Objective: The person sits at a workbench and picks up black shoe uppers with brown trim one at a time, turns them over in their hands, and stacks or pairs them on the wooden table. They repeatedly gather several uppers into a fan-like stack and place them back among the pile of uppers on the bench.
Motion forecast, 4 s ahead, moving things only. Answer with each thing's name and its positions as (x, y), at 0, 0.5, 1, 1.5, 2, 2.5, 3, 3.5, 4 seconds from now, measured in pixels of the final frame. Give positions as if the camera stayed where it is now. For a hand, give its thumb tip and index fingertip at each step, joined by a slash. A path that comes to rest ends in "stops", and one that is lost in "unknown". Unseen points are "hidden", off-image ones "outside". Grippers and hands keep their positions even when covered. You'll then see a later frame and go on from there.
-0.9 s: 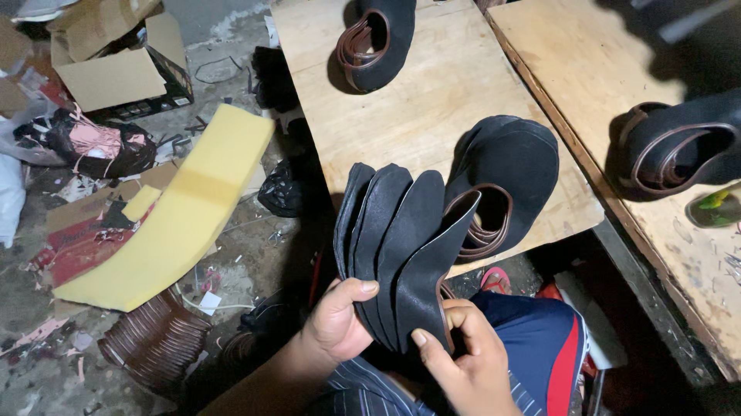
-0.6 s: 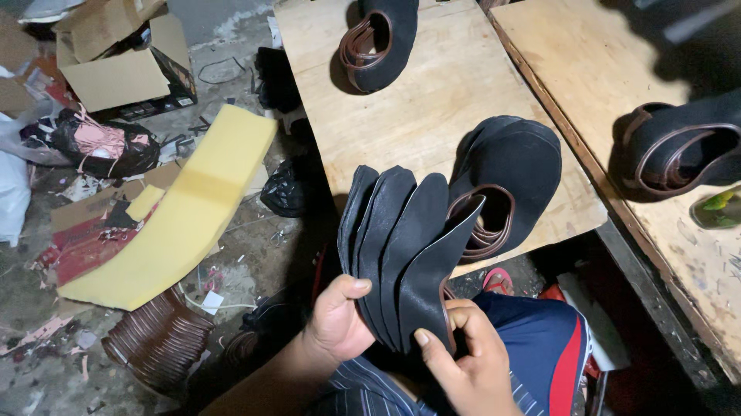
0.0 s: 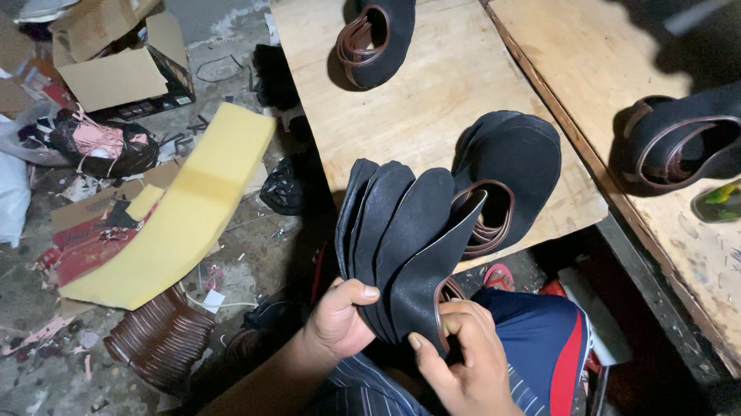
left hand: (371, 289)/(404, 254) (369, 278)/(404, 253) (360, 289)/(399, 251) (356, 281)/(399, 249) (354, 272)/(399, 248) (350, 278)/(396, 244) (371, 277)/(397, 247) (320, 241)/(375, 219) (386, 299)/(404, 261)
right hand: (414, 341)/(438, 335) (409, 346)/(430, 336) (425, 331)/(441, 325) (425, 337)/(440, 330) (425, 335)/(440, 329) (437, 332)/(451, 318) (413, 343)/(439, 308) (430, 333)/(455, 294) (401, 368)/(416, 300)

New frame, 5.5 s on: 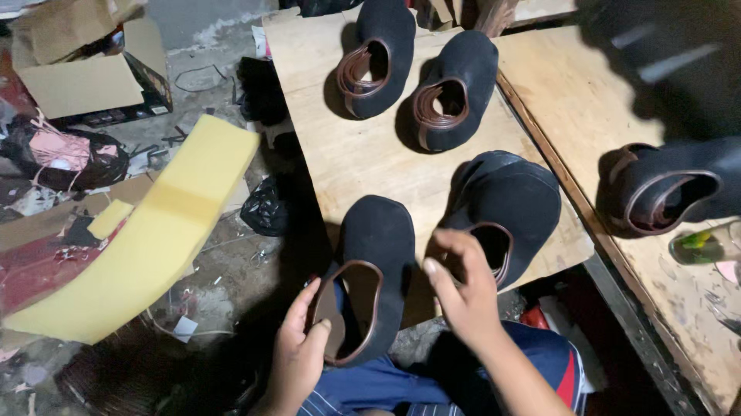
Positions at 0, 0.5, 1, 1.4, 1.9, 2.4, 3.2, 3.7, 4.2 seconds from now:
stack of black shoe uppers with brown trim: (505, 214) (494, 227) (404, 301) (402, 291) (397, 295) (384, 294) (329, 274) (340, 279) (382, 294)
single black shoe upper with brown trim: (368, 275) (362, 290) hidden hidden hidden hidden (404, 286) stops
single black shoe upper with brown trim: hidden hidden hidden hidden (454, 340) (527, 228) (523, 234) stops
single black shoe upper with brown trim: hidden hidden hidden hidden hidden hidden (430, 274) (447, 242) (448, 238)
left hand: (324, 322)/(318, 283) (334, 319)/(309, 289) (394, 379)/(419, 325) (414, 380)/(442, 335) (368, 326)/(407, 303) (349, 336)/(397, 317) (333, 323)/(360, 272) (345, 327)/(367, 279) (350, 322)/(394, 297)
right hand: (431, 265)/(441, 237) (450, 304)/(475, 255) outside/(461, 374) (453, 412)/(468, 392) outside/(473, 409) (507, 277)/(519, 269) (463, 350)/(471, 336) (445, 317)/(451, 298) (423, 383)/(446, 373)

